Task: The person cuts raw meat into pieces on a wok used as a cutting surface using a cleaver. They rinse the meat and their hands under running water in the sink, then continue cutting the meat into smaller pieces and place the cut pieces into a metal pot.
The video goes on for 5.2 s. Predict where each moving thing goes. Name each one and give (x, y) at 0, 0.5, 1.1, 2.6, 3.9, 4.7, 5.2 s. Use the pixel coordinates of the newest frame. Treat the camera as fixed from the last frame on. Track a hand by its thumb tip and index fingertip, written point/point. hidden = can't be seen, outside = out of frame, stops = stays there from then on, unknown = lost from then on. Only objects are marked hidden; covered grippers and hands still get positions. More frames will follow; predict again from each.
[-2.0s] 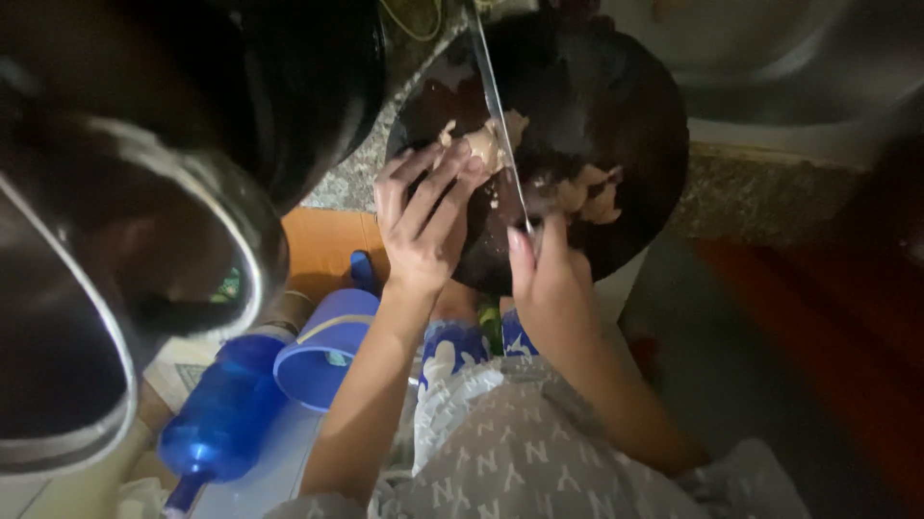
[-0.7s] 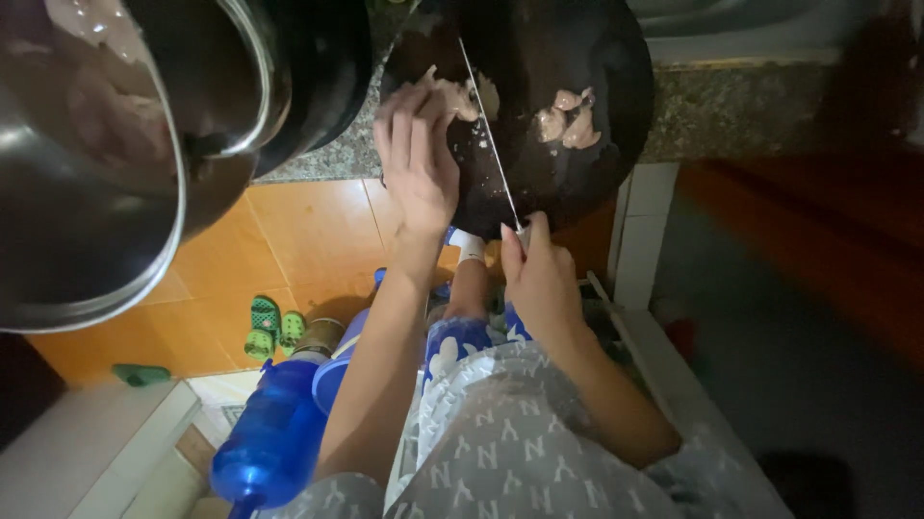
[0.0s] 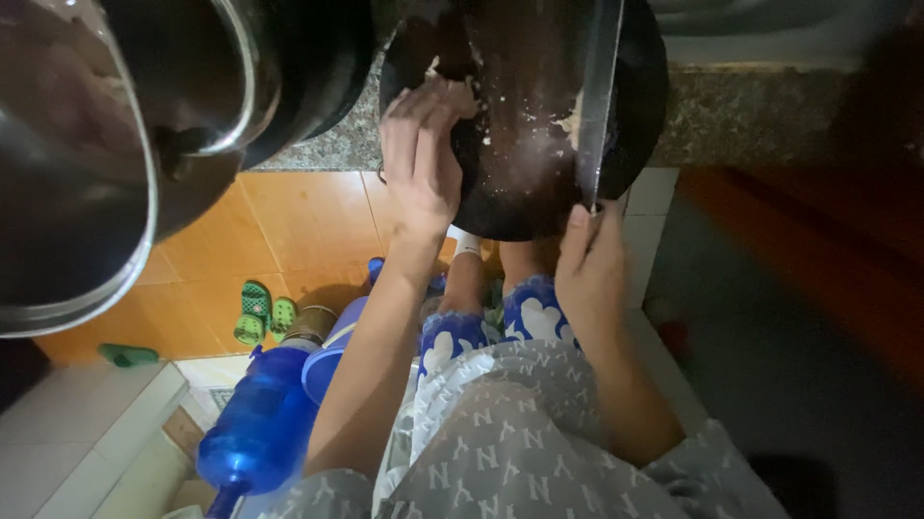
steel cleaver: (598, 108) (594, 105) (524, 101) (527, 149) (598, 129) (607, 126) (587, 113)
pale pink chunk of meat: (453, 97) (514, 95) (502, 85) (490, 88) (526, 212) (548, 93) (501, 95)
pile of pale meat slices: (572, 121) (580, 116) (592, 109) stops
left hand: (443, 120)/(447, 100) (494, 113)/(503, 87) (481, 111)/(480, 81) (460, 111)/(473, 87) (501, 213)/(513, 195) (544, 121)/(530, 103) (477, 104)/(465, 83)
right hand: (574, 209)/(579, 194) (575, 210)/(567, 208) (529, 210)/(530, 214) (538, 251)/(548, 244) (578, 227)/(568, 239) (585, 227)/(572, 237) (576, 223)/(567, 224)

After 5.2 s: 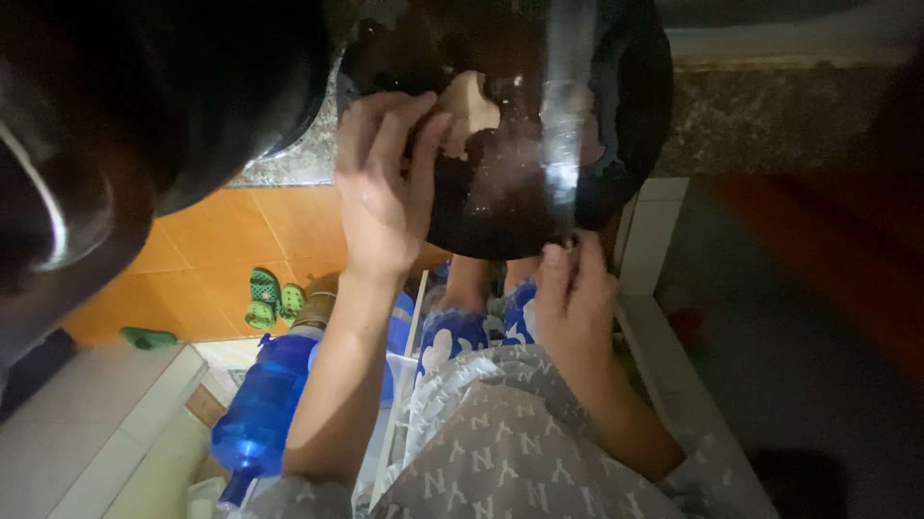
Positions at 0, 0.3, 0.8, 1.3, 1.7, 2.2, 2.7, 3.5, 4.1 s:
steel cleaver: (567, 123) (485, 123) (481, 121) (477, 130) (489, 150) (504, 124) (535, 148) (479, 138) (465, 90)
pale pink chunk of meat: (465, 111) (459, 104) (456, 102) (450, 115) (447, 114) (443, 125) (446, 123) (452, 114) (459, 112)
left hand: (440, 121)/(424, 100) (448, 130)/(431, 101) (447, 130)/(435, 99) (442, 133)/(428, 108) (435, 133)/(423, 110) (431, 141)/(417, 118) (430, 143)/(418, 128) (435, 134)/(427, 115) (442, 140)/(435, 122)
right hand: (556, 246)/(550, 242) (501, 239)/(509, 231) (494, 232)/(510, 219) (491, 246)/(513, 232) (497, 263)/(519, 250) (495, 216)/(509, 214) (517, 243)/(526, 229) (501, 249)/(511, 232) (478, 196)/(501, 187)

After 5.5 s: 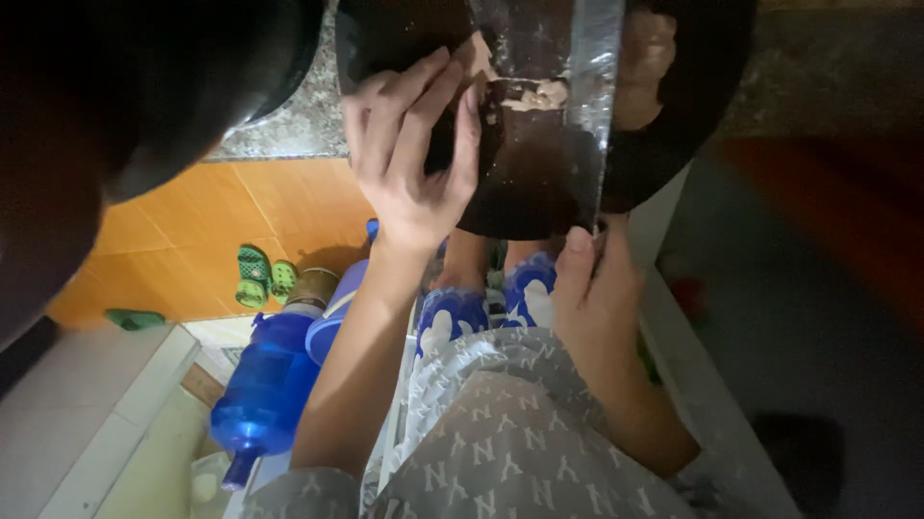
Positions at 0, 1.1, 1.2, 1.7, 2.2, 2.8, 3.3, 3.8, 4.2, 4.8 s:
steel cleaver: (592, 108) (661, 69) (664, 61) (651, 50) (616, 42) (489, 73) (491, 45) (485, 71) (482, 77) (508, 13)
pale pink chunk of meat: (476, 61) (499, 121) (511, 132) (479, 100) (482, 33) (459, 36) (465, 27) (468, 46) (471, 53) (480, 43)
left hand: (464, 89)/(454, 68) (465, 130)/(492, 111) (469, 141)/(498, 117) (485, 119)/(477, 87) (430, 76)/(428, 33) (438, 39)/outside (440, 40)/outside (444, 49)/(427, 15) (448, 51)/(435, 20) (453, 55)/(443, 23)
right hand: (573, 232)/(574, 223) (623, 218)/(590, 217) (631, 205)/(596, 211) (625, 198)/(592, 206) (597, 195)/(572, 211) (477, 212)/(486, 205) (457, 161)/(481, 159) (467, 181)/(494, 178) (478, 195)/(516, 173) (501, 137)/(518, 133)

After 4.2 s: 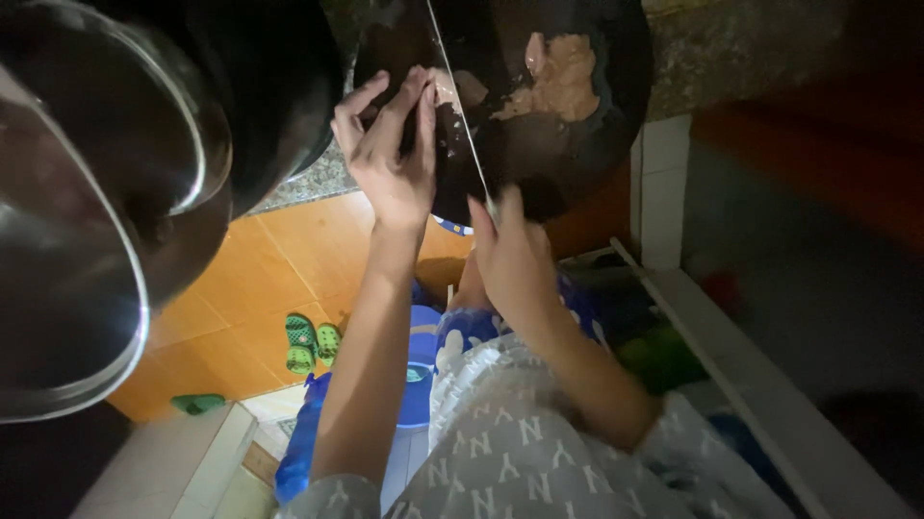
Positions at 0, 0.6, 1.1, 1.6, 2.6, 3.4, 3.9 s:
steel cleaver: (461, 108) (470, 62) (492, 112) (577, 85) (615, 72) (589, 67) (588, 47)
pile of pale meat slices: (559, 78) (559, 78) (559, 78) (534, 80) (500, 71) (518, 53) (536, 40)
left hand: (431, 91)/(418, 72) (436, 95)/(424, 74) (439, 91)/(427, 73) (465, 104)/(446, 67) (436, 95)/(423, 79) (482, 92)/(470, 57) (504, 77)/(515, 34)
right hand: (473, 194)/(500, 174) (482, 146)/(497, 145) (516, 208)/(528, 210) (575, 188)/(566, 192) (619, 170)/(587, 193) (597, 161)/(569, 199) (590, 151)/(617, 114)

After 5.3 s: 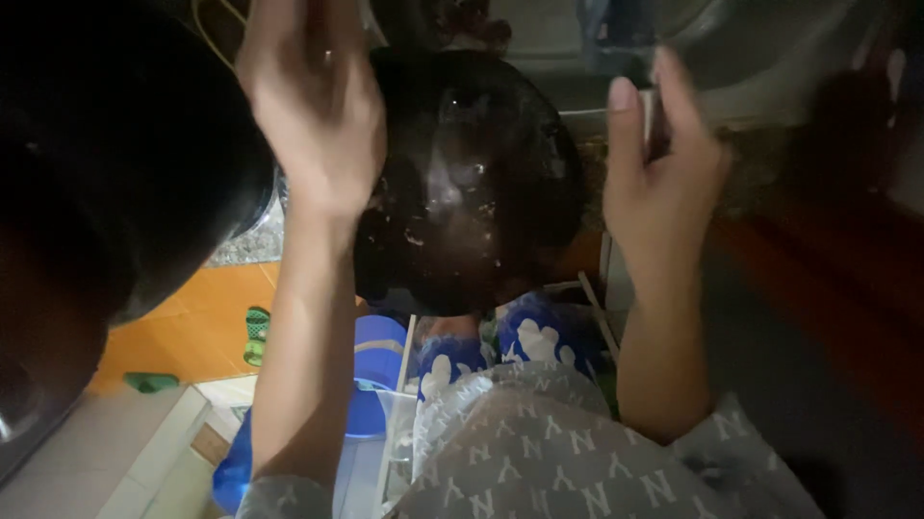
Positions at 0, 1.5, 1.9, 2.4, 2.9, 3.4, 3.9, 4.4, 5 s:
steel cleaver: (618, 36) (715, 106) (731, 87) (573, 68) (357, 144) (315, 228) (240, 294) (313, 299) (353, 250)
purplish chunk of meat: hidden hidden hidden hidden (86, 235) (86, 235) (265, 188) (251, 201) (173, 352)
left hand: (355, 13)/outside (384, 242)/(372, 216) (384, 244)/(370, 222) (385, 246)/(374, 224) (292, 318)/(301, 293) (60, 462)/(46, 452) (226, 182)/(212, 147) (241, 205)/(206, 169) (169, 387)/(158, 339)
right hand: (621, 101)/(639, 59) (696, 175)/(712, 169) (703, 142)/(730, 130) (573, 142)/(585, 133) (399, 223)/(408, 227) (373, 319)/(385, 322) (291, 380)/(313, 374) (339, 377)/(355, 368) (370, 330)/(379, 330)

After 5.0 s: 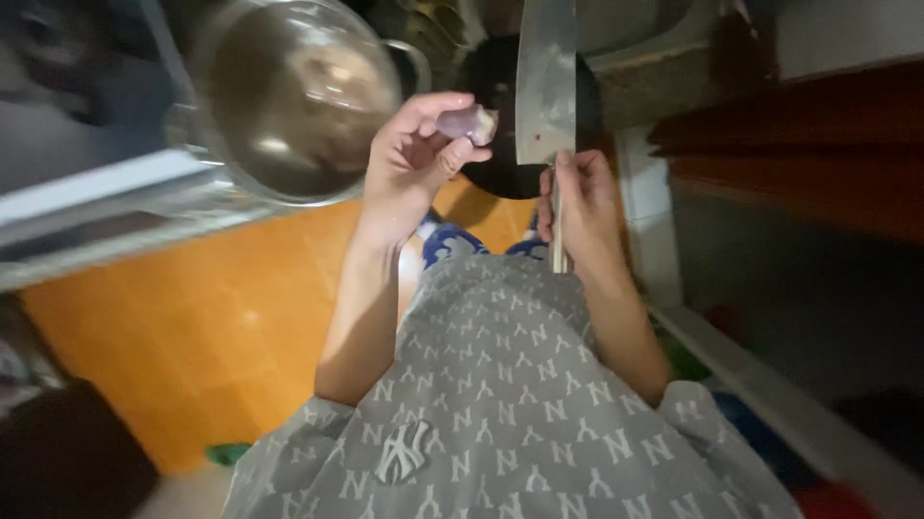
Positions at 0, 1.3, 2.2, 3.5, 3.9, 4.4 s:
steel cleaver: (547, 87) (555, 104) (562, 123) (542, 130) (540, 128) (533, 111)
purplish chunk of meat: (466, 124) (510, 100) (513, 105) (522, 116) (525, 110) (520, 103)
left hand: (469, 142)/(467, 100) (499, 117)/(498, 97) (510, 122)/(512, 94) (512, 129)/(517, 109) (517, 126)/(520, 105) (517, 120)/(517, 104)
right hand: (562, 153)/(562, 167) (547, 164)/(557, 147) (536, 172)/(553, 151) (529, 188)/(545, 161) (524, 182)/(538, 185) (527, 168)/(539, 172)

